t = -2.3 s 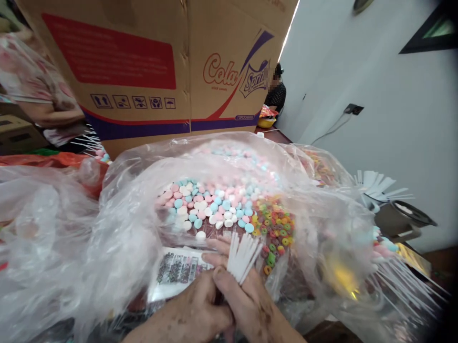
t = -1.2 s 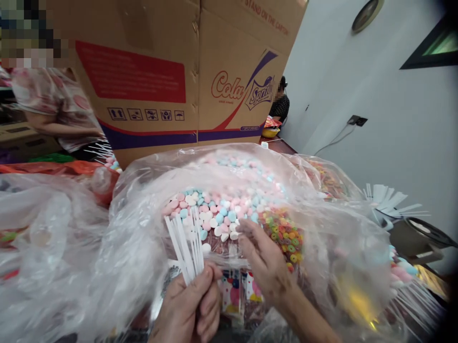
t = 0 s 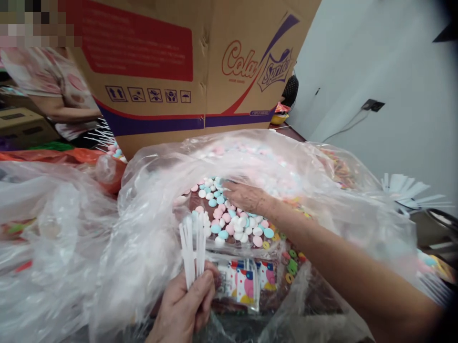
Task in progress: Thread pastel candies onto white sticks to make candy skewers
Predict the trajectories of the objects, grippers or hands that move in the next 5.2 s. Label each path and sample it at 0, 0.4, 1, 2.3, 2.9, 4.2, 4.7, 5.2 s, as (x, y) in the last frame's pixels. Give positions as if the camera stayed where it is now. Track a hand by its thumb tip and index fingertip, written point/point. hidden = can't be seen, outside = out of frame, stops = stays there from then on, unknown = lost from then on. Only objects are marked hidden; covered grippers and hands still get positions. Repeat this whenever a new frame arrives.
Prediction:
bundle of white sticks: (193, 252) (213, 254) (227, 259) (216, 261) (223, 263) (233, 262) (236, 266) (232, 259)
blue pastel candy: hidden hidden hidden hidden hidden (264, 238) (259, 243) (248, 270)
pink pastel candy: hidden hidden hidden hidden hidden (269, 233) (262, 238) (251, 265)
left hand: (214, 268)/(219, 275) (236, 268)/(235, 275) (246, 271)/(248, 282) (238, 276)/(235, 282) (238, 284)/(239, 293) (239, 278)/(242, 288) (242, 285)/(243, 299) (245, 282)/(242, 293)
right hand: (229, 199)/(226, 199) (261, 210)/(252, 206) (261, 242)/(258, 245) (251, 245)/(250, 247) (252, 246)/(246, 239) (268, 237)/(262, 225) (265, 247)/(254, 233) (258, 275)/(245, 255)

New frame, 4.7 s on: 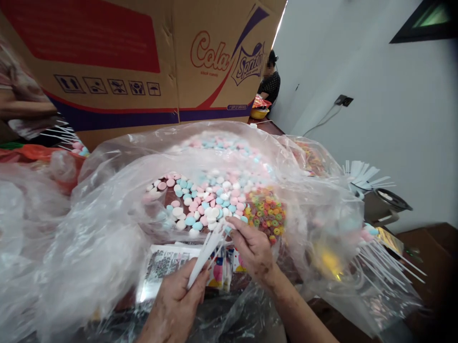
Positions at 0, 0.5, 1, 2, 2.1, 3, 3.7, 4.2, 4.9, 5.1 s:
bundle of white sticks: (205, 253) (202, 247) (193, 241) (217, 252) (215, 252) (219, 252) (215, 249) (189, 253) stops
white skewer stick: (216, 252) (213, 250) (213, 234) (234, 244) (233, 245) (236, 245) (232, 247) (217, 238) stops
blue pastel candy: (227, 230) (212, 255) (208, 246) (224, 262) (223, 261) (226, 261) (223, 263) (207, 260) stops
pink pastel candy: (230, 225) (216, 249) (211, 239) (228, 255) (227, 254) (230, 255) (227, 257) (211, 252) stops
green candy ring: hidden hidden hidden (244, 221) (242, 221) (244, 220) (231, 251) (214, 243) stops
left hand: (209, 269)/(211, 282) (212, 267)/(210, 277) (209, 257)/(200, 278) (217, 268)/(217, 283) (216, 267)/(218, 279) (219, 267)/(220, 285) (220, 269)/(215, 291) (207, 270)/(199, 301) stops
right hand: (232, 233)/(223, 221) (222, 258)/(210, 241) (259, 223)/(255, 226) (247, 231)/(246, 227) (247, 232)/(243, 225) (253, 228)/(246, 221) (240, 258)/(224, 243) (242, 219)/(236, 219) (250, 220)/(243, 219) (245, 224)/(238, 223)

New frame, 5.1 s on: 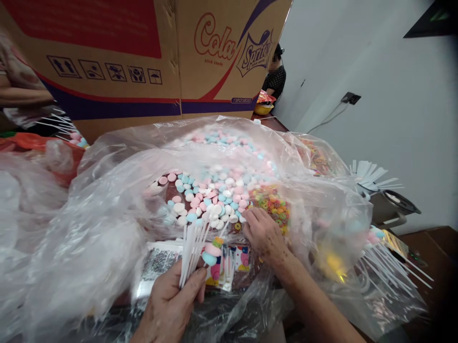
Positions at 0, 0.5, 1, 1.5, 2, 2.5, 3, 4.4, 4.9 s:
bundle of white sticks: (191, 251) (189, 250) (189, 250) (189, 250) (190, 252) (191, 253) (205, 249) (213, 255) (209, 252)
white skewer stick: (218, 239) (217, 238) (217, 238) (217, 237) (218, 239) (217, 241) (225, 242) (233, 245) (231, 249)
blue pastel candy: (209, 258) (207, 258) (207, 258) (206, 257) (207, 260) (207, 261) (215, 260) (223, 262) (218, 264)
pink pastel candy: (213, 251) (211, 249) (211, 249) (211, 248) (211, 251) (211, 252) (219, 252) (227, 255) (223, 256)
green candy ring: (216, 243) (215, 241) (215, 241) (215, 241) (216, 243) (216, 245) (224, 245) (232, 248) (229, 251)
white pastel candy: hidden (255, 220) (255, 219) (256, 218) (249, 224) (242, 229) (252, 219) (247, 227) (244, 241)
blue pastel candy: hidden (242, 225) (242, 225) (242, 225) (243, 225) (245, 224) (246, 223) (244, 232) (243, 245)
left hand: (207, 269)/(200, 300) (205, 270)/(198, 302) (205, 268)/(198, 300) (206, 268)/(198, 301) (205, 272)/(198, 303) (204, 272)/(199, 301) (208, 270)/(210, 286) (215, 269)/(211, 295) (212, 274)/(214, 286)
right hand: (249, 222)/(241, 221) (259, 224)/(254, 221) (245, 221)/(238, 223) (259, 224)/(253, 220) (245, 229)/(238, 232) (250, 230)/(243, 234) (250, 224)/(251, 221) (247, 232)/(240, 225) (248, 250)/(238, 234)

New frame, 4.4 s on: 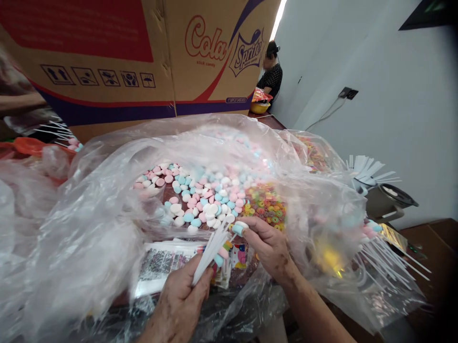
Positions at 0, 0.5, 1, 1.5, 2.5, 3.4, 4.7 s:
bundle of white sticks: (209, 253) (206, 251) (196, 255) (182, 253) (205, 253) (202, 254) (172, 257)
white skewer stick: (229, 243) (227, 247) (219, 252) (208, 243) (222, 251) (218, 252) (203, 244)
blue pastel candy: (219, 260) (214, 262) (211, 266) (200, 261) (211, 268) (209, 268) (194, 263)
pink pastel candy: (223, 253) (219, 255) (214, 259) (204, 253) (216, 261) (213, 261) (198, 255)
green candy ring: (228, 246) (225, 249) (217, 255) (207, 246) (219, 255) (216, 256) (201, 248)
white pastel candy: (242, 225) (238, 239) (222, 243) (211, 233) (226, 243) (222, 245) (206, 235)
blue pastel candy: (238, 230) (235, 243) (220, 250) (209, 240) (222, 249) (218, 251) (202, 242)
orange candy ring: hidden hidden hidden hidden (238, 223) (224, 240) (211, 226)
left hand: (211, 267)/(207, 292) (208, 272)/(211, 284) (208, 269)/(205, 292) (199, 267)/(195, 291) (206, 273)/(203, 295) (206, 272)/(204, 292) (196, 269)/(192, 293)
right hand: (242, 230)/(235, 224) (243, 248)/(232, 233) (232, 255)/(218, 234) (240, 226)/(238, 232) (236, 229)/(238, 224) (237, 250)/(220, 236) (243, 213)/(237, 212)

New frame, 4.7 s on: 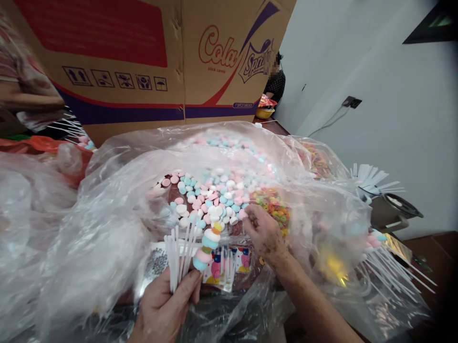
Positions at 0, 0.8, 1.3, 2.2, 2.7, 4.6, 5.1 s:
bundle of white sticks: (178, 257) (176, 260) (183, 257) (209, 254) (207, 250) (196, 237) (194, 248)
white skewer stick: (208, 246) (206, 247) (210, 248) (223, 251) (223, 249) (408, 195) (398, 238)
blue pastel candy: (200, 264) (196, 266) (201, 266) (213, 268) (215, 264) hidden hidden
pink pastel candy: (203, 256) (201, 258) (205, 258) (217, 261) (218, 258) hidden hidden
green candy ring: (207, 250) (204, 251) (208, 252) (221, 255) (221, 252) hidden hidden
white pastel candy: (212, 236) (209, 237) (215, 239) (228, 244) (227, 241) hidden hidden
blue pastel candy: (209, 243) (207, 244) (212, 246) (224, 250) (225, 247) hidden hidden
orange candy ring: (217, 228) (214, 229) (220, 230) (232, 237) (230, 236) hidden hidden
pink pastel candy: (243, 214) (235, 228) (236, 228) (237, 229) (233, 232) hidden hidden
left hand: (201, 270)/(197, 295) (199, 273)/(191, 301) (202, 274)/(196, 301) (208, 274)/(209, 290) (209, 270)/(208, 291) (220, 251)/(221, 277) (217, 256)/(218, 269)
right hand: (248, 217)/(242, 215) (241, 228)/(236, 232) (236, 231)/(227, 228) (241, 226)/(239, 216) (241, 234)/(231, 223) (425, 203)/(417, 190) (244, 237)/(233, 234)

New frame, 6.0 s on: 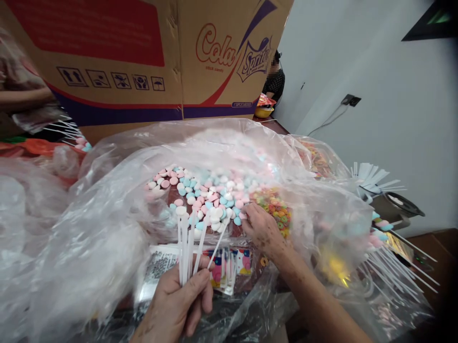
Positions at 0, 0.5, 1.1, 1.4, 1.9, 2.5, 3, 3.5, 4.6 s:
bundle of white sticks: (188, 252) (190, 252) (189, 253) (192, 253) (189, 255) (191, 256) (190, 259) (195, 259) (209, 257)
blue pastel candy: (237, 221) (236, 226) (234, 231) (235, 230) (235, 228) hidden hidden hidden (238, 230)
left hand: (211, 266)/(212, 272) (211, 269)/(213, 275) (209, 268)/(211, 275) (211, 270)/(211, 276) (208, 272)/(209, 278) (210, 273)/(209, 278) (209, 274)/(209, 281) (214, 274)/(211, 280) (210, 274)/(213, 287)
right hand: (245, 217)/(240, 218) (240, 226)/(234, 227) (237, 232)/(230, 233) (236, 235)/(228, 231) (240, 224)/(236, 227) (242, 220)/(239, 226) (244, 220)/(241, 226) (240, 226)/(233, 229) (241, 227)/(239, 224)

